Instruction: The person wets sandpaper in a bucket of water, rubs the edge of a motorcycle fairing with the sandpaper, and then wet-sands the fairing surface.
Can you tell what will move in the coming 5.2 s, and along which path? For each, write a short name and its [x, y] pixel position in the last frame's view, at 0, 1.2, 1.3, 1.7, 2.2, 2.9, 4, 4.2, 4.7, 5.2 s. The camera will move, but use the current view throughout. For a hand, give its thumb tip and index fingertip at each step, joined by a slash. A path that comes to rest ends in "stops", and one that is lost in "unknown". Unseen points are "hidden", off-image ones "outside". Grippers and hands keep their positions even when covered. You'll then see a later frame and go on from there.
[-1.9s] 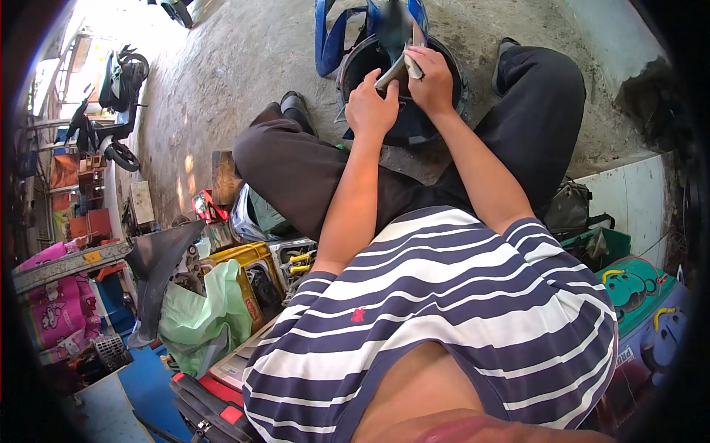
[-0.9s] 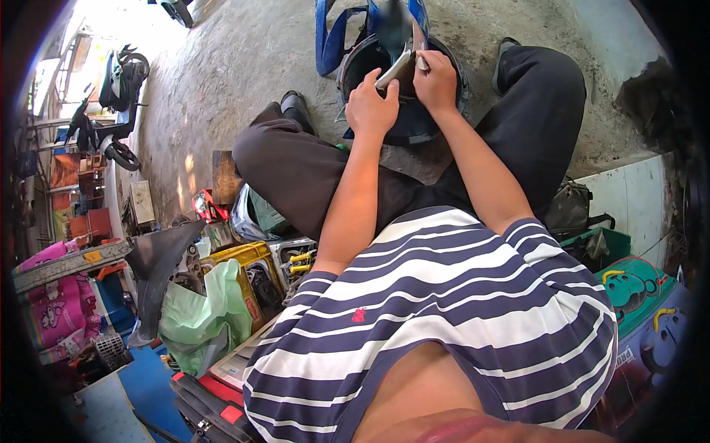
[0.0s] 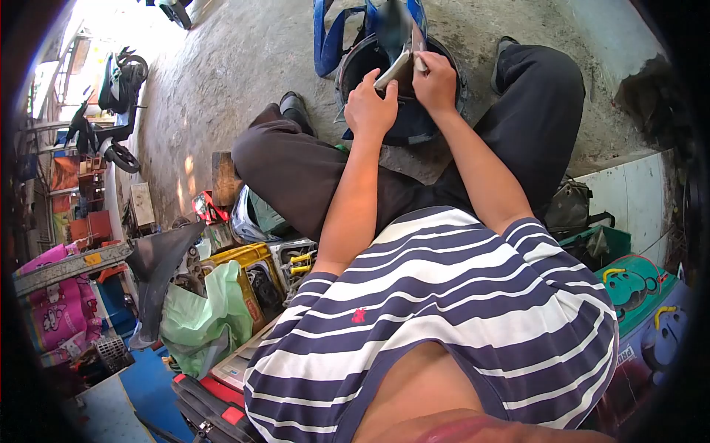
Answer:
blue and silver motorcycle fairing with mesh pattern: [403, 73] [398, 72] [402, 72] [399, 73] [400, 74] [398, 74] [403, 71] [400, 72] [390, 56] [385, 55]
folded sandpaper sheet: [420, 64] [410, 66] [418, 62] [410, 67] [412, 62] [411, 66] [438, 44] [465, 48] [492, 3] outside
left hand: [394, 82]/[376, 70] [393, 83]/[375, 70] [393, 83]/[374, 70] [393, 83]/[375, 70] [392, 83]/[373, 71] [394, 83]/[375, 70] [393, 89]/[370, 69] [392, 87]/[367, 71] [379, 61]/[350, 53] [367, 60]/[354, 43]
right hand: [418, 62]/[416, 52] [412, 66]/[408, 52] [414, 63]/[410, 49] [413, 68]/[408, 53] [412, 65]/[407, 50] [415, 71]/[408, 55] [430, 43]/[427, 38] [452, 43]/[450, 39] outside outside

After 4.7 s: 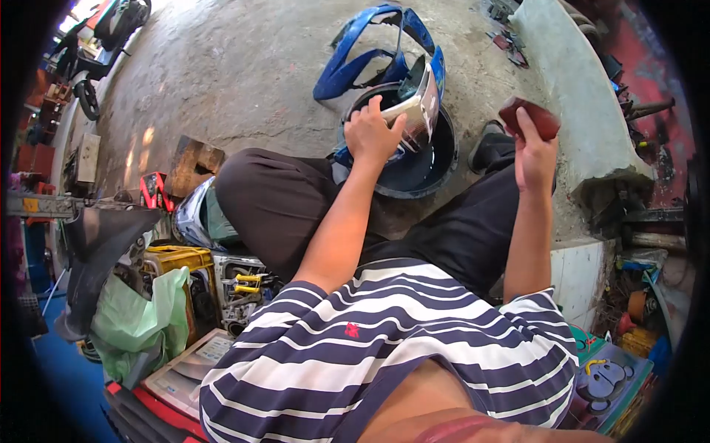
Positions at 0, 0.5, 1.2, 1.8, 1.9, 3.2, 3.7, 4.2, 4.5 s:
blue and silver motorcycle fairing with mesh pattern: [414, 117] [409, 114] [394, 88] [417, 107] [420, 109] stops
folded sandpaper sheet: [529, 119] [502, 56] [453, 69] [438, 91] [440, 95] [449, 90] [443, 93] [442, 102] [443, 104]
left hand: [402, 117]/[378, 98] [393, 112]/[387, 91] [369, 71]/[363, 65] [398, 124]/[394, 102] [397, 122]/[395, 101] [402, 122]/[406, 91] stops
right hand: [520, 111]/[523, 100] [491, 57]/[483, 47] [444, 68]/[436, 60] [432, 92]/[423, 76] [435, 95]/[426, 78] [445, 90]/[439, 76] [441, 96]/[434, 81] [442, 102]/[434, 93] [442, 103]/[435, 95]

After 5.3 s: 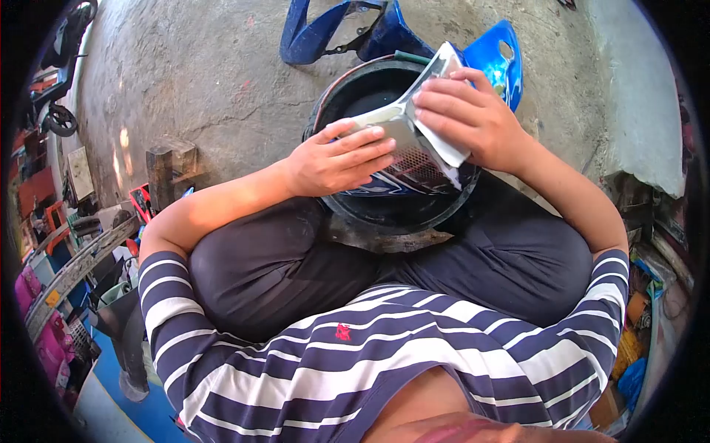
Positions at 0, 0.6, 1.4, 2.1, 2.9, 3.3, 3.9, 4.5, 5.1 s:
folded sandpaper sheet: [443, 142] [444, 142] [456, 136] [460, 135] [451, 154] [458, 137] [447, 162] [461, 135] [446, 168]
left hand: [363, 174]/[388, 160] [369, 171]/[395, 161] [375, 168]/[401, 159] stops
right hand: [443, 128]/[425, 109] [444, 126]/[432, 110] [451, 130]/[440, 115] [460, 127]/[447, 105] [451, 146]/[436, 124] [457, 129]/[446, 108] [449, 157]/[432, 138] [460, 129]/[448, 105] [444, 162]/[428, 141]

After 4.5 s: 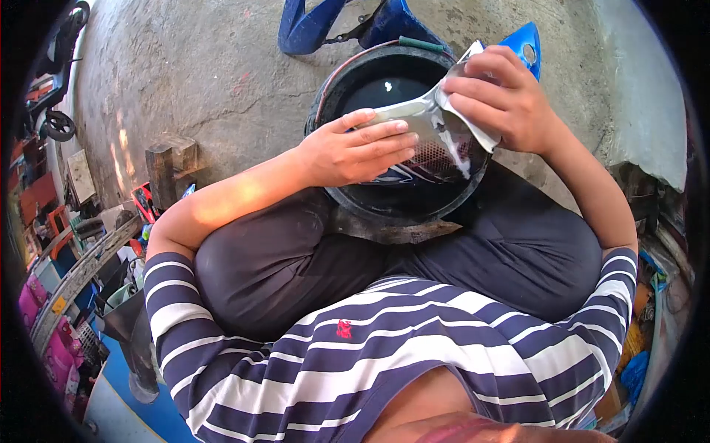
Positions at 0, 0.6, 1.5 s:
folded sandpaper sheet: [473, 126] [457, 161] [464, 148]
right hand: [471, 120]/[459, 95] [455, 154]/[438, 132] [461, 143]/[446, 118]

